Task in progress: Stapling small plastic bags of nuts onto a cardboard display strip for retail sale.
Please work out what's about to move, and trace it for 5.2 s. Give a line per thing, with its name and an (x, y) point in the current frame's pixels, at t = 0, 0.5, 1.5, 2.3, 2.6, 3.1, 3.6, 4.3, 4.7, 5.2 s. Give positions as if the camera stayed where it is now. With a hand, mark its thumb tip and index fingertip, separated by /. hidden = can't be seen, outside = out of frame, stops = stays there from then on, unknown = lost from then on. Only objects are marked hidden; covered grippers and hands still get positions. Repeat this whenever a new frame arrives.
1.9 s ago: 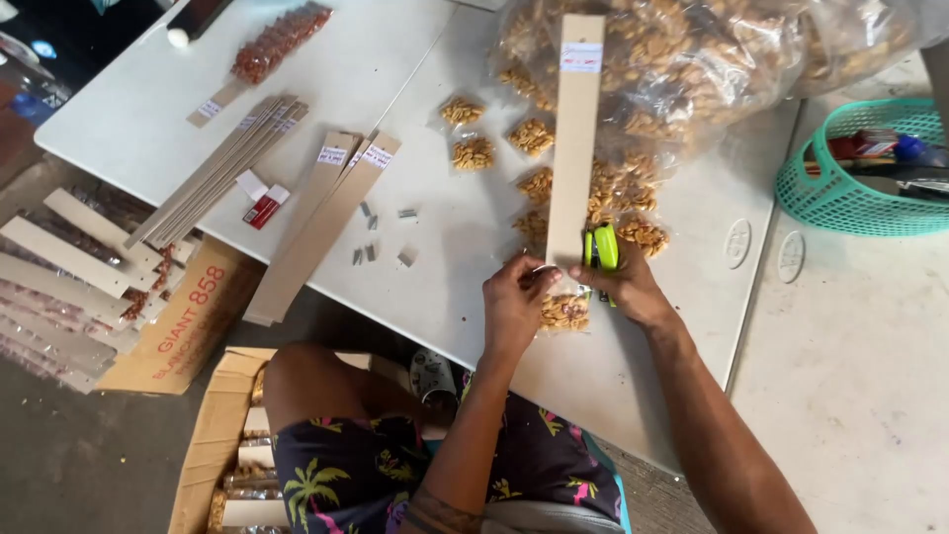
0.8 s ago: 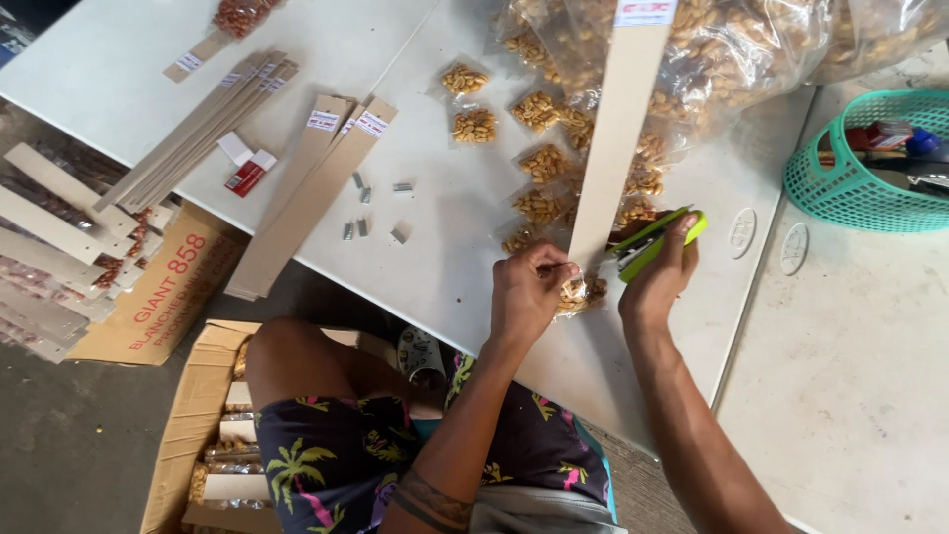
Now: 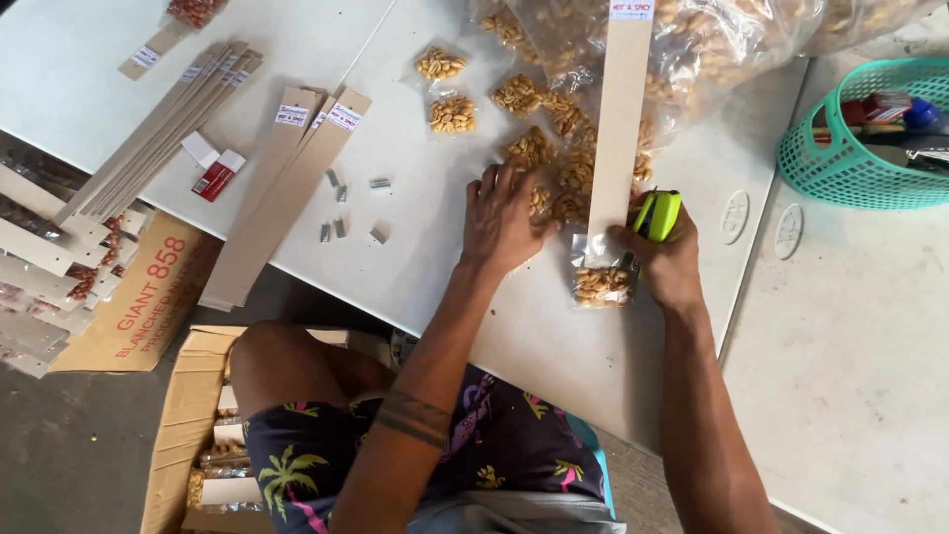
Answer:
lime green stapler: (657, 218) (655, 217) (650, 217) (671, 194) (653, 199) (640, 214) (637, 212) (638, 210) (639, 213) (692, 210)
labelled cardboard display strip: (620, 119) (629, 121) (614, 132) (688, 118) (621, 121) (613, 136) (607, 140) (601, 137) (610, 135) (627, 137)
small bag of nuts: (602, 283) (598, 284) (590, 296) (590, 299) (590, 300) (581, 313) stops
small bag of nuts: (529, 148) (547, 203) (598, 268) (611, 269) (594, 282) (583, 291) stops
small bag of nuts: (521, 217) (521, 217) (521, 217) (521, 217) (521, 217) (522, 249) (551, 276) (593, 267) stops
left hand: (553, 223)/(540, 172) (526, 217)/(534, 193) (588, 236)/(581, 225) (608, 248)/(608, 241) (588, 240)/(572, 217) (514, 252)/(515, 248) (536, 240)/(537, 237) (575, 232)/(568, 223) (581, 231)/(574, 222) (585, 235)/(580, 231)
right hand: (609, 232)/(632, 208) (592, 227)/(619, 225) (606, 229)/(619, 214) (701, 153)/(680, 170) (590, 222)/(612, 202) (589, 224)/(613, 219) (587, 222)/(602, 207) (586, 219)/(604, 209) (591, 218)/(609, 212) (733, 170)/(692, 183)

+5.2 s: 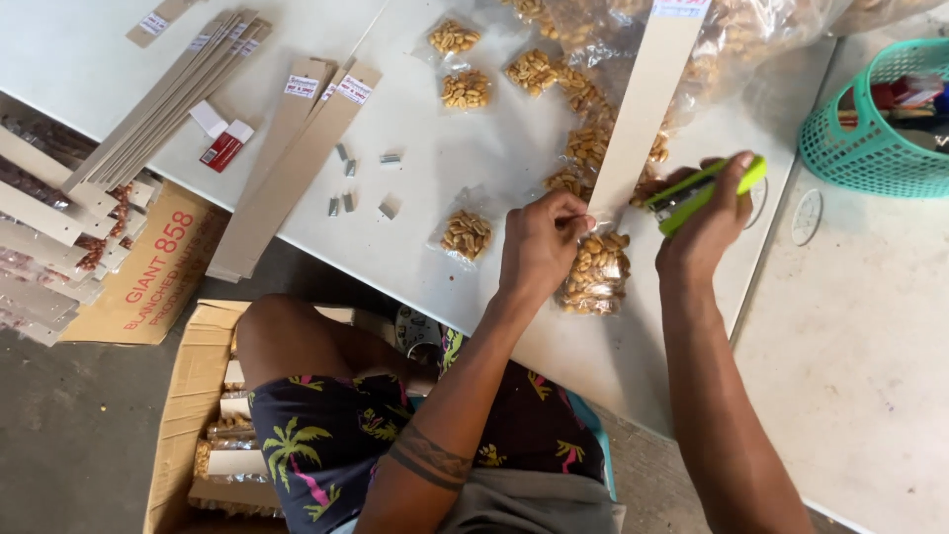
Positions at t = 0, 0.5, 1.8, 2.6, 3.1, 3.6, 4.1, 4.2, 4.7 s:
lime green stapler: (706, 194) (671, 192) (705, 250) (688, 306) (688, 306) (688, 306) (671, 304) (669, 305) (734, 324)
labelled cardboard display strip: (641, 119) (669, 112) (593, 154) (547, 202) stops
small bag of nuts: (590, 300) (598, 297) (589, 333) (569, 333) stops
small bag of nuts: (595, 279) (603, 279) (588, 307) (568, 308) stops
small bag of nuts: (601, 254) (607, 258) (587, 276) (565, 281) stops
left hand: (593, 218)/(588, 214) (591, 225)/(595, 221) (580, 246)/(567, 207) (480, 356)/(485, 359) (438, 333)/(448, 324) (439, 345)/(452, 332) (619, 395)/(657, 370) (653, 404)/(691, 342) (803, 478)/(826, 396)
right hand: (751, 153)/(707, 167) (757, 156)/(717, 155) (676, 252)/(693, 247) unknown

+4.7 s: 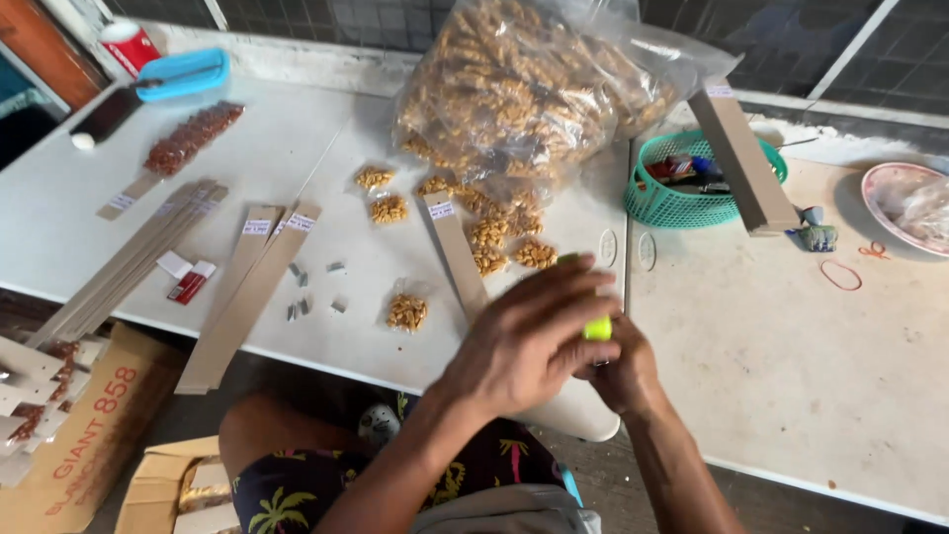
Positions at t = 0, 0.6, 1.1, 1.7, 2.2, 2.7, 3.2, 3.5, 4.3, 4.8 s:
lime green stapler: (590, 304) (604, 301) (574, 259) (531, 291) (638, 266) (640, 263) (579, 261) (564, 264) (566, 263) (589, 237)
labelled cardboard display strip: (458, 267) (458, 267) (458, 267) (484, 243) (630, 186) (605, 191) (540, 211) (524, 221) (520, 227) (530, 208)
small bag of nuts: (504, 366) (504, 366) (504, 366) (514, 369) (555, 355) (590, 342) (544, 353) stops
small bag of nuts: (498, 346) (498, 346) (498, 346) (511, 349) (558, 335) (600, 323) (544, 333) (542, 339) stops
small bag of nuts: (492, 325) (492, 325) (492, 325) (506, 328) (559, 314) (607, 302) (544, 312) (539, 316) (539, 331) (539, 326)
small bag of nuts: (389, 209) (389, 209) (389, 209) (389, 209) (434, 278) (409, 285) stops
small bag of nuts: hidden hidden hidden hidden (485, 270) (507, 315) (496, 342) (489, 328) (536, 311) (541, 308)
left hand: (617, 352)/(616, 305) (637, 391)/(650, 353) (463, 259)/(445, 255) (503, 231)/(486, 225) (462, 259)/(454, 218) (522, 259)/(502, 226) (496, 318)/(489, 299) (487, 317)/(493, 312) (519, 280)/(510, 273) (525, 279)/(519, 275)
right hand: (588, 309)/(572, 328) (654, 305)/(603, 301) (552, 268)/(548, 266) (499, 307)/(510, 301) (608, 278)/(608, 267) (607, 267)/(618, 256) (546, 285)/(560, 283) (533, 287)/(545, 280) (535, 272)/(542, 272) (592, 208)/(567, 232)

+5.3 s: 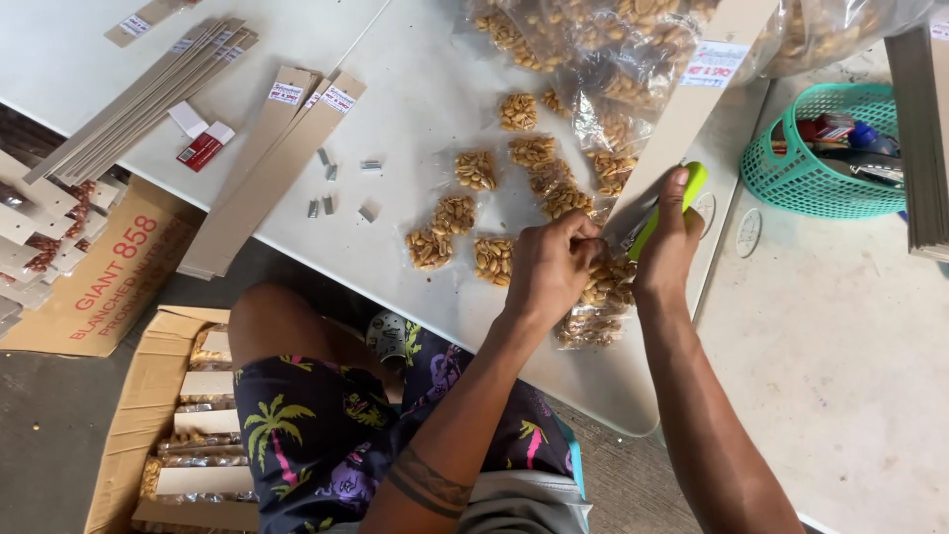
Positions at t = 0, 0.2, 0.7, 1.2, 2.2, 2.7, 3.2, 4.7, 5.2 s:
lime green stapler: (663, 212) (657, 205) (629, 207) (625, 207) (627, 210) (653, 190) (629, 190) (637, 204) (640, 179)
labelled cardboard display strip: (664, 148) (668, 146) (611, 154) (578, 170) (584, 169) (610, 166) (595, 170) (593, 170) (628, 168)
small bag of nuts: (586, 332) (594, 329) (562, 330) (562, 340) (565, 346) (566, 347) (578, 360) stops
small bag of nuts: (581, 315) (577, 314) (567, 311) (564, 321) (566, 327) (569, 328) (580, 342) stops
small bag of nuts: (585, 297) (581, 295) (571, 291) (567, 303) (569, 309) (572, 310) (582, 322) stops
small bag of nuts: (454, 214) (454, 214) (485, 229) (516, 243) (573, 258) (583, 260) (582, 268) (584, 283) (591, 285)
small bag of nuts: (609, 277) (604, 275) (575, 269) (570, 273) (570, 289) (575, 291) (582, 301) stops
small bag of nuts: (495, 260) (495, 260) (495, 260) (495, 260) (495, 260) (495, 260) (495, 260) (597, 244) (603, 249)
left hand: (596, 245)/(598, 242) (598, 252)/(602, 243) (483, 251)/(484, 205) (482, 200)/(496, 206) (567, 227)/(562, 215) (581, 230)/(577, 223) (573, 233)/(564, 218) (572, 224)/(568, 211) (586, 233)/(587, 224)
right hand: (674, 155)/(668, 190) (670, 171)/(648, 191) (575, 228)/(597, 221) (578, 220)/(593, 203) (581, 213)/(595, 204) (666, 145)/(641, 177) (590, 187)/(604, 201) (592, 213)/(607, 200) (656, 137)/(640, 169)

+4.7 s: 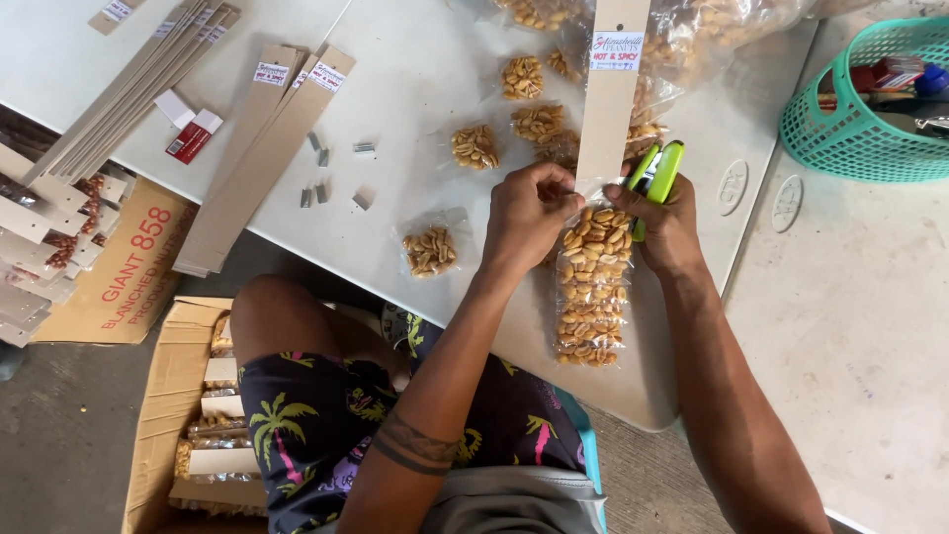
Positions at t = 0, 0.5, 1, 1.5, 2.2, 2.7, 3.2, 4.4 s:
lime green stapler: (654, 178) (657, 149) (673, 175) (653, 177) outside (691, 421) (670, 415) (686, 442)
labelled cardboard display strip: (603, 141) (642, 137) (598, 155) (597, 165) (687, 382) (648, 403) (644, 394) (635, 401)
small bag of nuts: (587, 353) (589, 354) (602, 353) (602, 358) (573, 232) (592, 268) (588, 262) (581, 271)
left hand: (580, 202)/(576, 189) (595, 212)/(597, 203) (578, 208)/(577, 196) (577, 209)/(573, 201) (662, 366)/(663, 379) (605, 420)/(637, 411) (585, 413)/(627, 402) (563, 419)/(629, 425)
right hand: (602, 190)/(620, 174) (674, 99)/(658, 136) (641, 167)/(647, 178) (589, 196)/(620, 190) (933, 396)/outside (680, 431)/(691, 403) (666, 421)/(668, 395) (672, 449)/(673, 424)

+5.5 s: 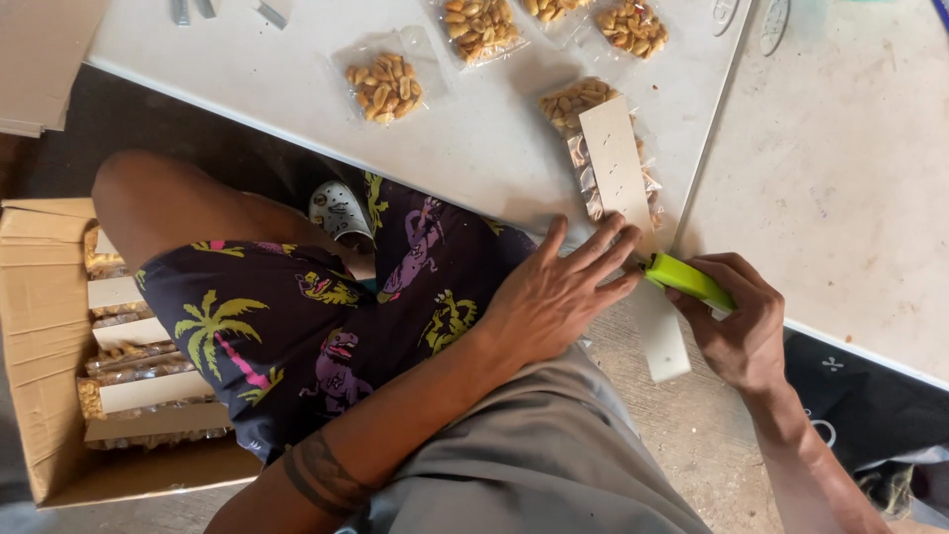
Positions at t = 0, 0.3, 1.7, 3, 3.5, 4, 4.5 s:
lime green stapler: (690, 282) (682, 277) (687, 268) (701, 259) (679, 261) (679, 257) (705, 258)
right hand: (668, 292)/(681, 263) (663, 285)/(676, 261) (668, 279)/(674, 260) (683, 274)/(683, 265) (662, 277)/(674, 270) (667, 268)/(664, 263) (695, 272)/(681, 268)

